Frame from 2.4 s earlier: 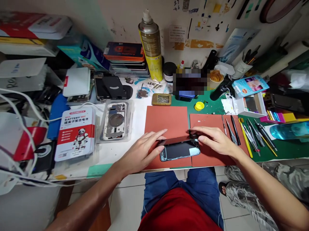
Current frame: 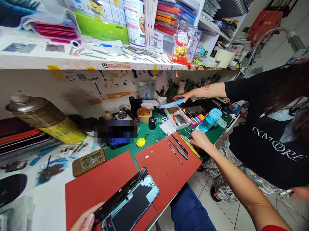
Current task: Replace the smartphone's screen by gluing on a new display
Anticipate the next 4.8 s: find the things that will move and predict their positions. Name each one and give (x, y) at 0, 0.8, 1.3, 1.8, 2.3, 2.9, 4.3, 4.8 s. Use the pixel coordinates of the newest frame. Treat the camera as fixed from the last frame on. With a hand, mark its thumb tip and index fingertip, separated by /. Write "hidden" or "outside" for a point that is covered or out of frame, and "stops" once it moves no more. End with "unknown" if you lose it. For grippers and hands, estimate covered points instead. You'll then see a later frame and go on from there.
black spudger: hidden (176, 168) (161, 173) (154, 193) (154, 191) (153, 202) (133, 211) (132, 213)
right hand: (189, 141)/(192, 138) (175, 176)/(172, 176) (156, 176)/(161, 174) (153, 193)/(148, 196) (152, 192)/(147, 196) (154, 204)/(145, 201) (130, 211)/(122, 217) (141, 228)/(133, 226)

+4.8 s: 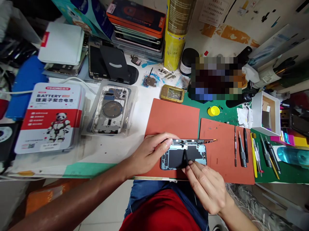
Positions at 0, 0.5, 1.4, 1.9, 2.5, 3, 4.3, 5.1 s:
phone display with yellow backing: (187, 142) (188, 141) (188, 141) (187, 141) (186, 133) (189, 142) (137, 170) hidden
phone display with black and silver backing: (183, 157) (183, 157) (183, 157) (183, 157) (183, 157) (183, 157) (184, 159) (213, 150)
black spudger: (187, 160) (190, 160) (203, 170) (187, 160) (236, 167) (221, 145) (234, 146) (234, 146)
left hand: (171, 140)/(179, 142) (171, 139)/(179, 141) (171, 139)/(179, 141) (171, 139)/(179, 141) (167, 133)/(173, 132) (163, 141)/(168, 137) (137, 169)/(134, 151) unknown
right hand: (191, 179)/(186, 170) (194, 173)/(191, 169) (195, 165)/(191, 161) (197, 186)/(186, 172) (232, 177)/(229, 170) (228, 156)/(222, 151) (192, 180)/(200, 156) (219, 169)/(221, 145)

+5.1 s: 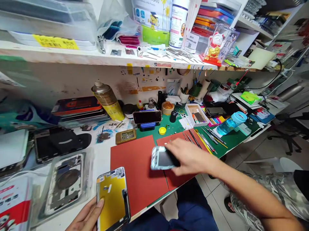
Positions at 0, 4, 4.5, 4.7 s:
phone display with black and silver backing: (166, 158) (190, 110) stops
smartphone in black case: hidden (153, 212) (138, 210) (126, 223)
right hand: (173, 169)/(167, 152) (189, 198)/(189, 191) outside outside

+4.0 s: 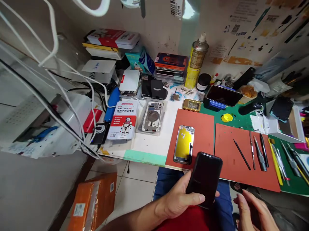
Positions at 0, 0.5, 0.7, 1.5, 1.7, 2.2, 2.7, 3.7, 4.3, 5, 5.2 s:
phone display with yellow backing: (184, 144) (184, 144) (184, 144) (184, 144) (184, 144) (184, 144) (184, 144) (184, 144) (185, 145) (192, 145) (192, 146)
smartphone in black case: (204, 180) (193, 168) (184, 170) (165, 181) (169, 180) (182, 185) (187, 185) (158, 180) (156, 176) (180, 159) (180, 161)
left hand: (206, 202)/(209, 176) (196, 189)/(195, 161) (175, 168)/(188, 159) (152, 181)/(171, 173) (157, 180)/(175, 173) (169, 178)/(184, 176) (176, 178)/(191, 175) (148, 177)/(161, 172) (147, 173)/(159, 169) (168, 154)/(183, 152) (168, 156)/(185, 153)
right hand: (238, 196)/(239, 190) (220, 221)/(213, 216) (212, 221)/(206, 225) outside/(167, 229) outside (199, 217)/(195, 205) (205, 208)/(202, 198) (183, 165)/(194, 166) (180, 157)/(188, 156) (201, 155)/(201, 163) (201, 155)/(201, 163)

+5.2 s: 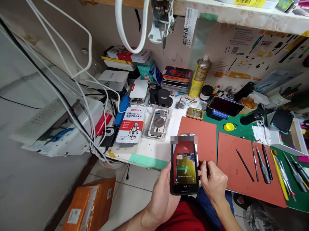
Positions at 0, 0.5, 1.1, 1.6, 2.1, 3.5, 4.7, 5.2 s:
phone display with yellow backing: (196, 153) (188, 136) (189, 136) (190, 152) (192, 150) (214, 170) (202, 149) (198, 152)
smartphone in black case: (184, 166) (184, 168) (184, 168) (173, 162) (168, 161) (165, 165) (172, 163) (174, 163)
left hand: (174, 161)/(190, 159) (173, 161)/(190, 161) (173, 162)/(189, 160) (164, 158)/(178, 155) (158, 157)/(173, 154) (157, 162)/(166, 155) (163, 165)/(173, 150) (167, 168)/(176, 151)
right hand: (204, 163)/(204, 171) (204, 163)/(204, 171) (204, 163)/(204, 171) (188, 166)/(197, 159) (193, 163)/(205, 152) (224, 175)/(197, 177) (195, 157)/(209, 156) (198, 166)/(203, 161)

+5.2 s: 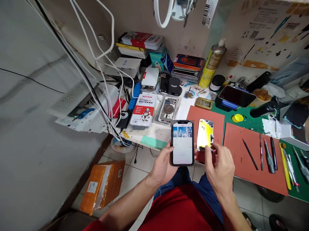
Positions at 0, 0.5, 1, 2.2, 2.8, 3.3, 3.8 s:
smartphone in black case: (182, 143) (186, 145) (184, 144) (189, 146) (196, 152) stops
left hand: (176, 146)/(184, 134) (178, 147)/(187, 136) (176, 145)/(186, 135) (180, 146)/(191, 139) (185, 154)/(193, 150) (187, 152)/(196, 148) (186, 151)/(197, 149)
right hand: (205, 148)/(208, 145) (189, 157)/(197, 146) (206, 172)/(205, 162) (191, 186)/(186, 177) (188, 162)/(189, 150) (194, 164)/(194, 154) (205, 170)/(203, 164)

